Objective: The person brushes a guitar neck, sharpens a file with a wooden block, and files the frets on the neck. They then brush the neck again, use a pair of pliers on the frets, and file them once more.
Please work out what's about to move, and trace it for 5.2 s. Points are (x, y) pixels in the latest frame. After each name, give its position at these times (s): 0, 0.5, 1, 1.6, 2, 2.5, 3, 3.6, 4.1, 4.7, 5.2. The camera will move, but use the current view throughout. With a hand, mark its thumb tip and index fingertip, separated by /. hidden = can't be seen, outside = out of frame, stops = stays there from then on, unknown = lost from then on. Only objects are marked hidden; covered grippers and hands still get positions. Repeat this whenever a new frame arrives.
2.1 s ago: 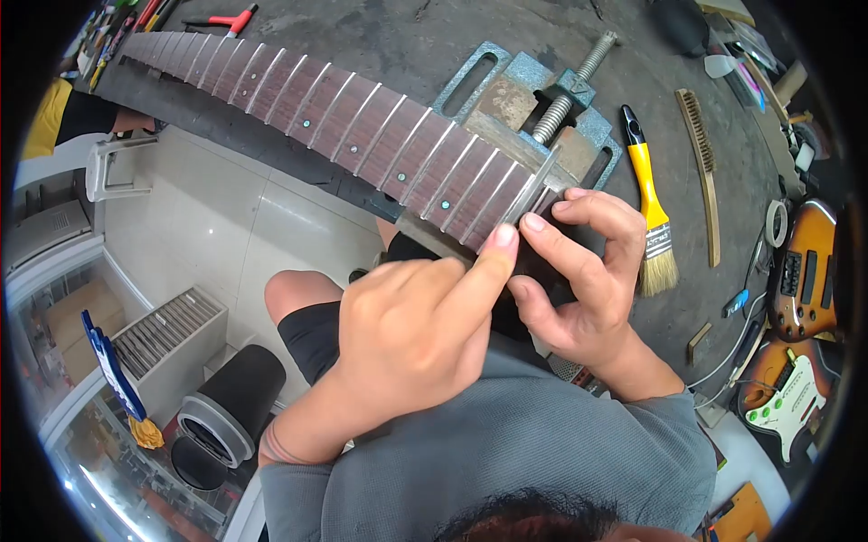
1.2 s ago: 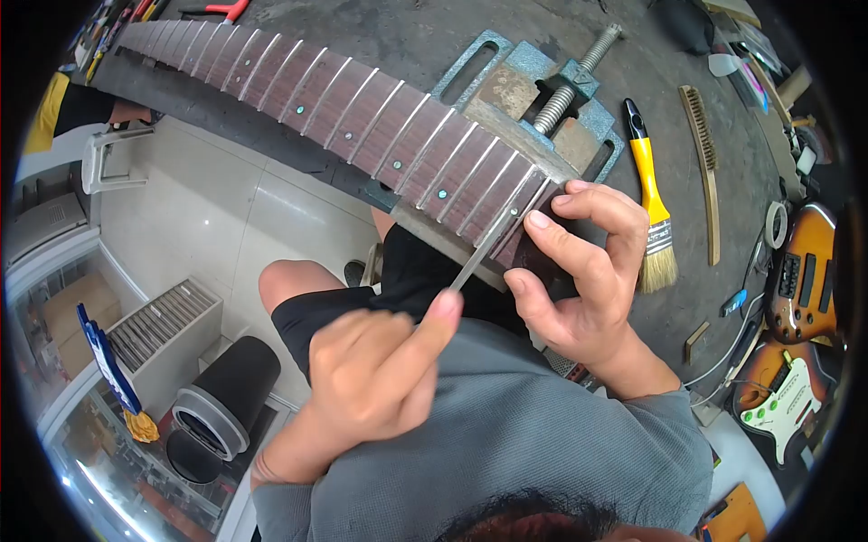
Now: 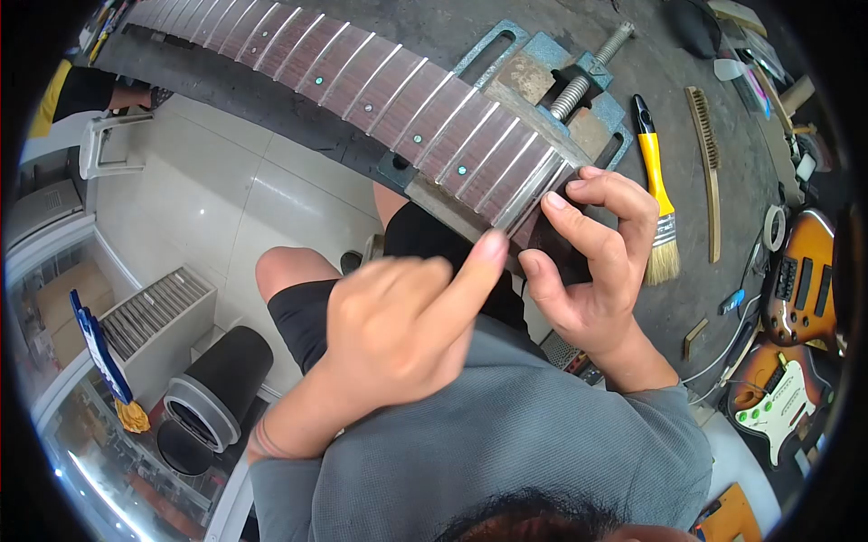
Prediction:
thin metal fret file: (522, 203) (505, 223) (515, 215) (523, 205) (488, 243) (547, 165) (499, 229) (543, 170) (336, 291) (312, 309) (305, 280)
yellow-handled paintbrush: (656, 190) (656, 190) (656, 190) (656, 190) (656, 190) hidden hidden hidden (660, 198) (737, 129) (660, 118)
left hand: (444, 285)/(491, 238) (429, 305)/(471, 262) (438, 290)/(482, 249) (442, 289)/(489, 242) (415, 324)/(456, 281) (475, 258)/(525, 202) (425, 315)/(473, 258) (462, 266)/(516, 213) (327, 351)/(314, 318) (309, 362)/(303, 330) (291, 314)/(318, 289)
right hand: (520, 255)/(543, 204) (522, 253)/(545, 202) (519, 254)/(543, 203) (522, 253)/(545, 202) (522, 253)/(545, 202) (521, 253)/(548, 203) (520, 257)/(547, 203) (523, 257)/(550, 205) (656, 212)/(677, 200) (682, 128)/(720, 137) (655, 127)/(666, 72)

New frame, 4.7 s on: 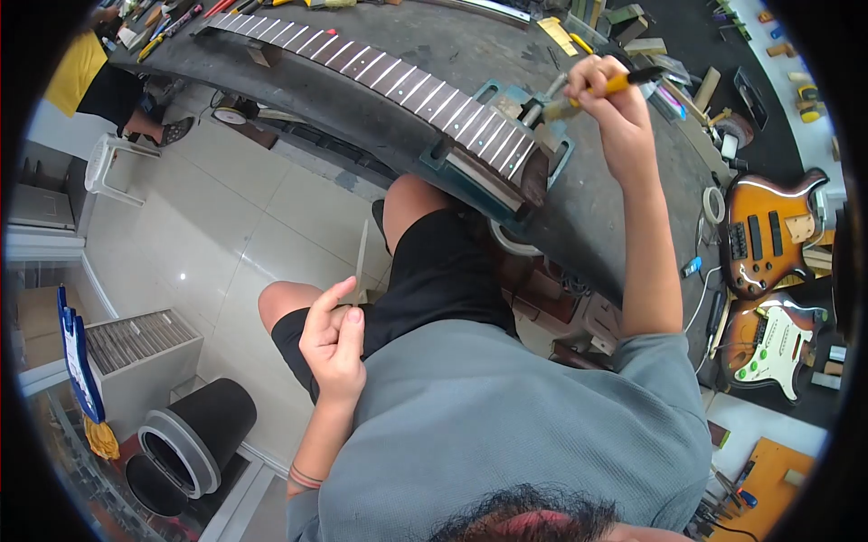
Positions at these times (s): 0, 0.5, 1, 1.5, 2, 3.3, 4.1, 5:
thin metal fret file: (361, 257) (372, 213) (430, 203) (421, 222) (428, 217) (510, 173) (501, 190) (485, 217)
yellow-handled paintbrush: (605, 88) (586, 120) (629, 155) (499, 190) (645, 120) (607, 150) stops
left hand: (350, 308)/(348, 279) (356, 240)/(379, 223) (413, 233)/(417, 220) (400, 268)/(402, 256) (400, 270)/(401, 247) (477, 211)/(499, 182) (464, 230)/(490, 197) (446, 253)/(465, 232)
right hand: (582, 98)/(598, 94) (583, 125)/(585, 93) (645, 134)/(639, 116) (499, 173)/(527, 145) (633, 98)/(656, 65) (521, 214)/(516, 179) (518, 209)/(511, 179) (514, 203)/(521, 185)

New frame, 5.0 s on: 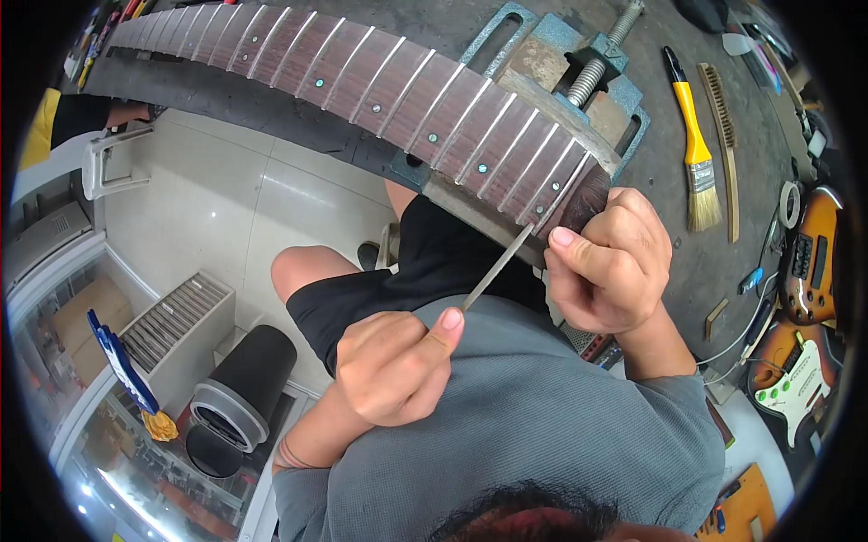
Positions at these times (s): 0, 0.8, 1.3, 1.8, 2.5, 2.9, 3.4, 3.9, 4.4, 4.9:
thin metal fret file: (494, 271) (490, 277) (538, 217) (492, 272) (512, 250) (501, 263) (544, 207) (537, 218) (539, 213) (556, 189)
left hand: (436, 321)/(456, 317) (431, 329)/(458, 320) (468, 308)/(503, 264) (436, 322)/(461, 311) (447, 312)/(482, 286) (447, 339)/(478, 295) (480, 297)/(522, 240) (468, 295)/(511, 259) (475, 302)/(523, 244) (486, 269)/(535, 232)
right hand: (543, 241)/(555, 238) (542, 239)/(552, 237) (544, 238)/(554, 236) (545, 239)/(553, 236) (547, 237)/(546, 221) (553, 233)/(557, 216) (556, 231)/(557, 209) (559, 227)/(564, 204) (570, 212)/(574, 176) (567, 218)/(574, 178)

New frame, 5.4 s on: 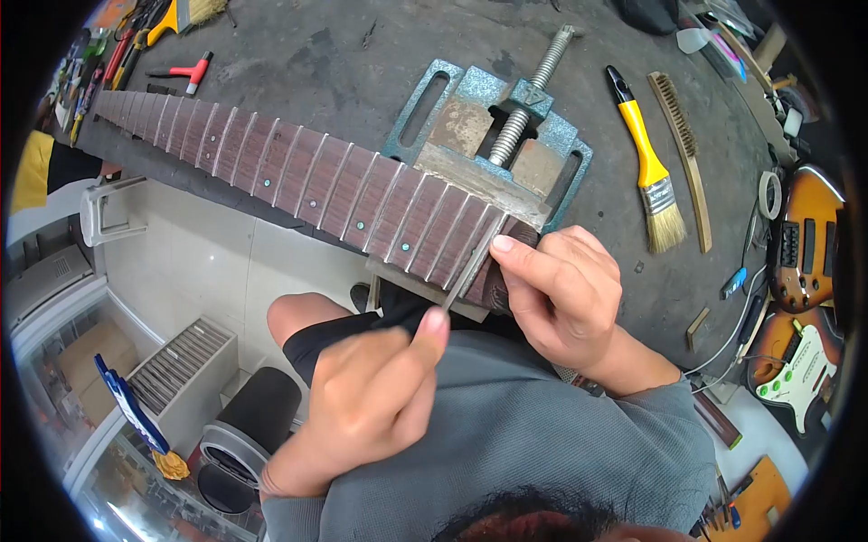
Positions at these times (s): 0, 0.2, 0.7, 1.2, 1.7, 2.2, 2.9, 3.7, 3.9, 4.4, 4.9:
thin metal fret file: (468, 272) (471, 267) (462, 279) (486, 238) (410, 358) (364, 370) (334, 379) (381, 441) (347, 419) (459, 323) (465, 300)
yellow-handled paintbrush: (648, 160) (648, 160) (648, 160) (648, 160) (648, 160) (647, 192) (691, 175) (699, 303) (647, 138) (636, 146) (636, 146)
left hand: (418, 357)/(441, 312) (420, 350)/(443, 307) (415, 361)/(436, 321) (444, 333)/(465, 280) (383, 397)/(381, 392) (367, 412)/(343, 393) (331, 410)/(332, 387) (376, 458)/(369, 457) (347, 445)/(344, 431) (414, 374)/(434, 363) (410, 372)/(436, 347)
right hand: (504, 273)/(492, 241) (505, 271)/(493, 243) (503, 269)/(499, 245) (505, 264)/(501, 246) (566, 222)/(567, 207) (646, 170)/(663, 150) (696, 171)/(704, 86) (644, 352)/(719, 297) (642, 177)/(660, 126) (526, 294)/(518, 302) (518, 302)/(476, 289)

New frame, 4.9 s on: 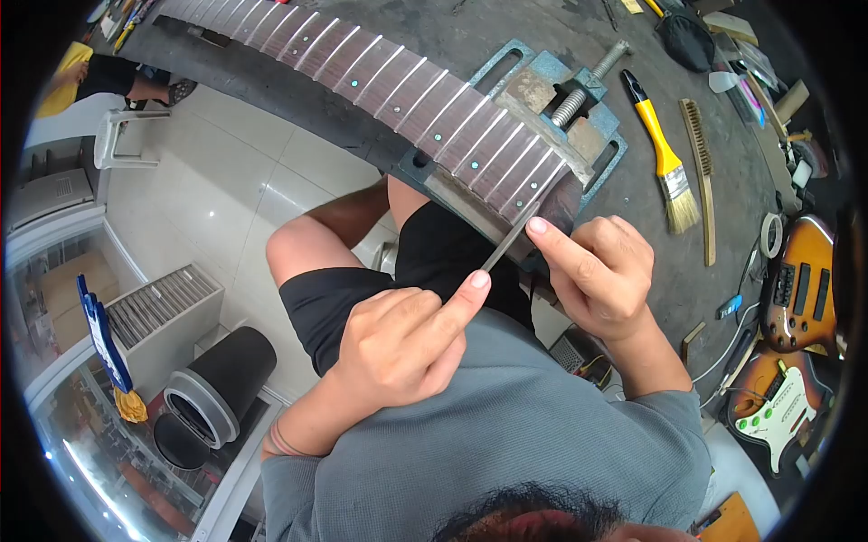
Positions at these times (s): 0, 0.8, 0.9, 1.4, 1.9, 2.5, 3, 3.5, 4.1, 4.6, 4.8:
thin metal fret file: (511, 237) (506, 245) (499, 252) (527, 218) (501, 253) (497, 255) (536, 210) (498, 254) (528, 217) (519, 229) (533, 211)
left hand: (436, 310)/(480, 273) (440, 318)/(477, 272) (439, 325)/(475, 279) (454, 297)/(499, 252) (435, 322)/(474, 282) (430, 327)/(467, 286) (470, 286)/(515, 239) (436, 318)/(481, 279) (458, 294)/(506, 249) (456, 300)/(502, 257) (467, 287)/(514, 241)
right hand: (551, 258)/(529, 221) (549, 264)/(524, 228) (550, 264)/(523, 230) (549, 261)/(524, 225) (549, 262)/(525, 230) (548, 261)/(523, 227) (543, 257)/(526, 220) (538, 257)/(538, 209) (539, 258)/(538, 211) (538, 258)/(544, 202) (539, 256)/(550, 193)

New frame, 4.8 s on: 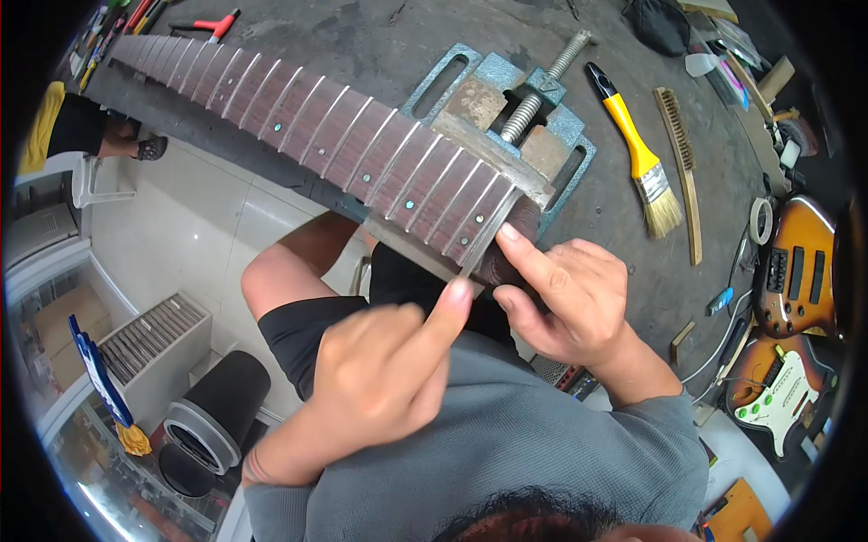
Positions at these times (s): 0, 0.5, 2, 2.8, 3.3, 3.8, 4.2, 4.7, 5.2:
thin metal fret file: (484, 243) (502, 218) (481, 245) (469, 259) (474, 255) (516, 195) (511, 200) (466, 271) (479, 251)
left hand: (420, 328)/(462, 281) (449, 320)/(484, 251) (420, 339)/(459, 282) (415, 346)/(447, 297) (410, 355)/(451, 293) (436, 307)/(486, 235) (432, 311)/(481, 240) (392, 362)/(433, 308) (405, 351)/(446, 293)
right hand: (498, 286)/(500, 224) (495, 287)/(505, 216) (498, 288)/(504, 220) (497, 287)/(504, 218) (496, 285)/(500, 223) (495, 286)/(497, 227) (496, 286)/(493, 232) (498, 287)/(488, 239) (497, 289)/(481, 247)

